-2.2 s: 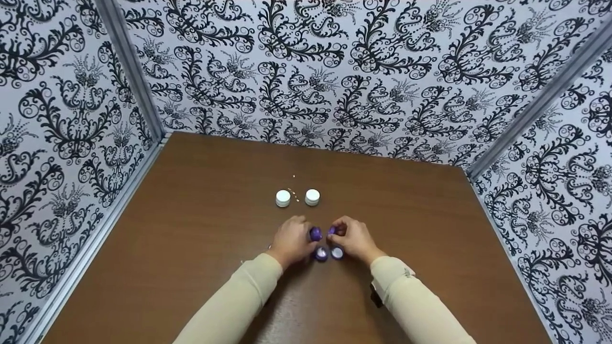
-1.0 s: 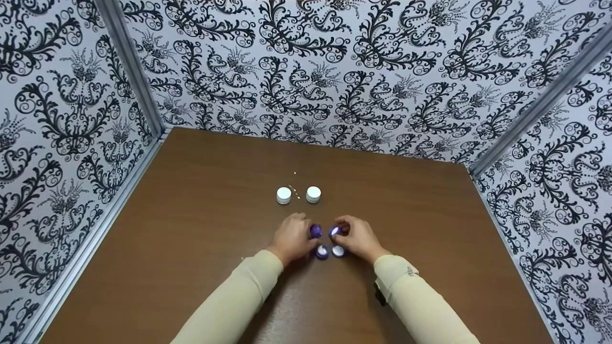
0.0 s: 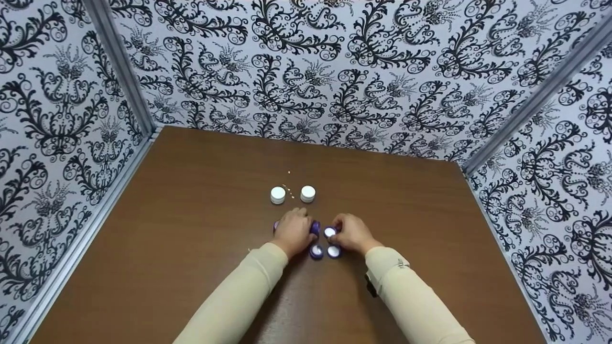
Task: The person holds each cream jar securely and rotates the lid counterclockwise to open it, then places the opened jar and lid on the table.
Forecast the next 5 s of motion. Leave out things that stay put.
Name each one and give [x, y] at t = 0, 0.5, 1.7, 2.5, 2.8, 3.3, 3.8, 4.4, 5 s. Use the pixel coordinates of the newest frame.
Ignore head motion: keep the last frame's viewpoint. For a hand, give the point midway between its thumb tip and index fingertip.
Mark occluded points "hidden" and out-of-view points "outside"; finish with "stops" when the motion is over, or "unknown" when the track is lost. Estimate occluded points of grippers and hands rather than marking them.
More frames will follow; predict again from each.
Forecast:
left hand: [314, 234] [315, 235] [310, 236] [309, 236] [305, 233] [302, 206] [310, 195] stops

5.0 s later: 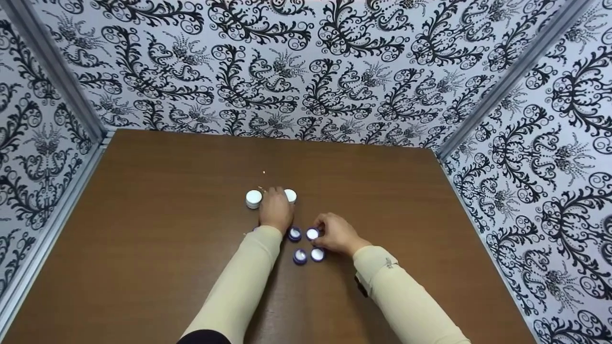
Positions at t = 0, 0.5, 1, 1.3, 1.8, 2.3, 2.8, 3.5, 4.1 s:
white cream jar: [290, 200] [290, 208] [283, 230] [283, 233] [288, 234] stops
white jar lid: [290, 195] [291, 202] [285, 225] [285, 227] [293, 229] stops
left hand: [288, 201] [289, 209] [285, 230] [285, 234] [291, 235] stops
right hand: [317, 239] [317, 239] [317, 239] [317, 236] [301, 222] [292, 230] [293, 231] stops

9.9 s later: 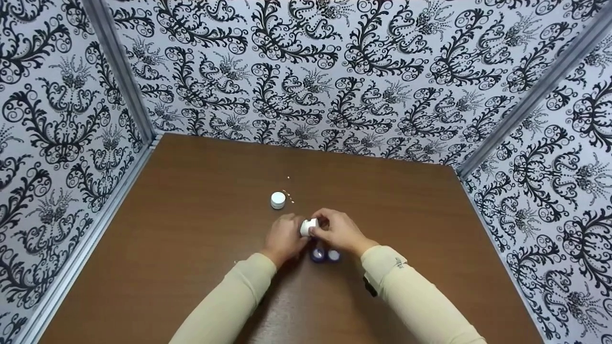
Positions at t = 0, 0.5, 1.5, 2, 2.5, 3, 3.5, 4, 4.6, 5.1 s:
white cream jar: [305, 229] [305, 228] [305, 225] [305, 225] [304, 224] [304, 220] [306, 217] [312, 212] stops
white jar lid: [313, 225] [318, 219] [329, 216] stops
left hand: [307, 234] [306, 233] [306, 230] [306, 230] [305, 229] [305, 225] [306, 222] [311, 216] stops
right hand: [313, 228] [318, 223] [329, 220] [327, 220] [329, 220] [331, 224] stops

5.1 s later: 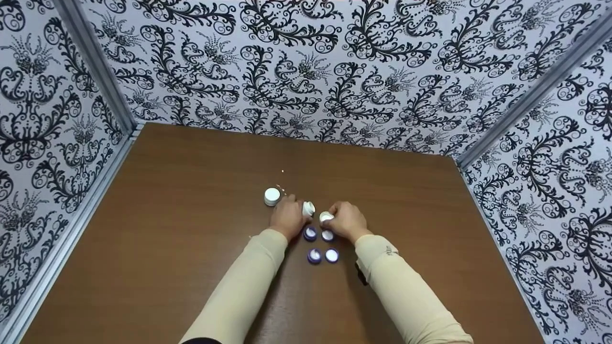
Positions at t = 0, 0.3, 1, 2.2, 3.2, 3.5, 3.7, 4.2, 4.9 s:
left hand: [308, 215] [307, 215] [307, 217] [304, 220] [263, 200] [271, 204] [273, 204] [272, 203] [266, 207]

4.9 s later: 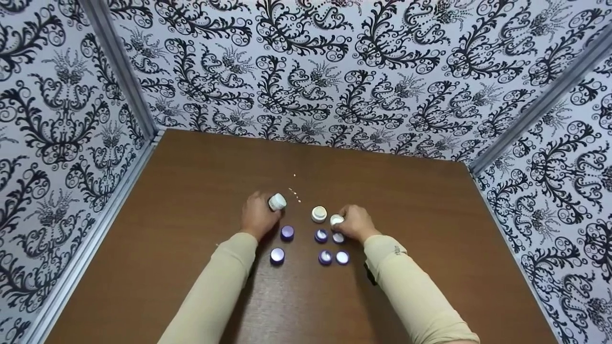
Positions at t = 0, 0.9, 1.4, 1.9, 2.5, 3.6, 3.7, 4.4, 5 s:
white cream jar with lid: [276, 203] [281, 206] [285, 211] stops
left hand: [278, 209] [282, 212] [286, 216] [287, 220] [287, 222] [285, 218] stops
right hand: [339, 227] [318, 207] [291, 212] stops

